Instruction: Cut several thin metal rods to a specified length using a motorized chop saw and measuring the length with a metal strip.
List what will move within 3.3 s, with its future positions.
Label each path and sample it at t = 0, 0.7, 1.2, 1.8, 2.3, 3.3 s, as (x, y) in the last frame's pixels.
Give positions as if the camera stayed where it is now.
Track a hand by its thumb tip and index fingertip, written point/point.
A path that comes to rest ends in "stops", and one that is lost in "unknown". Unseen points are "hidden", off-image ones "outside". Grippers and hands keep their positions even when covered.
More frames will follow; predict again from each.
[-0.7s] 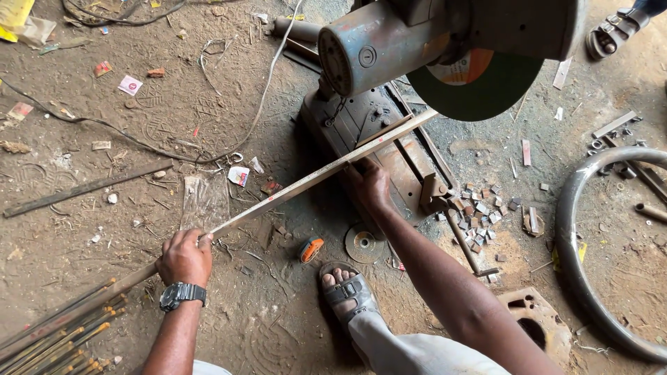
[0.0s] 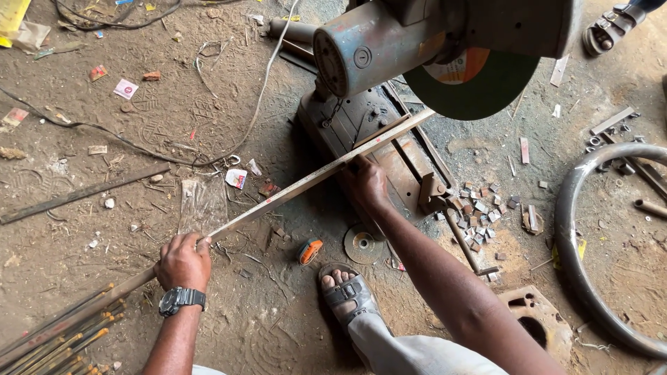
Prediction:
long flat metal strip: (223, 229) (243, 218) (241, 218) (241, 218) (233, 221) (231, 281)
left hand: (206, 243)/(198, 237) (201, 240)/(195, 233) (199, 238)/(195, 236) (199, 241)/(193, 237) (196, 241)/(190, 235) (369, 302)/(358, 279)
right hand: (345, 167)/(348, 160) (410, 134)/(414, 129) (413, 127)/(416, 123) (413, 127)/(416, 125) (432, 146)/(435, 138) (372, 304)/(372, 280)

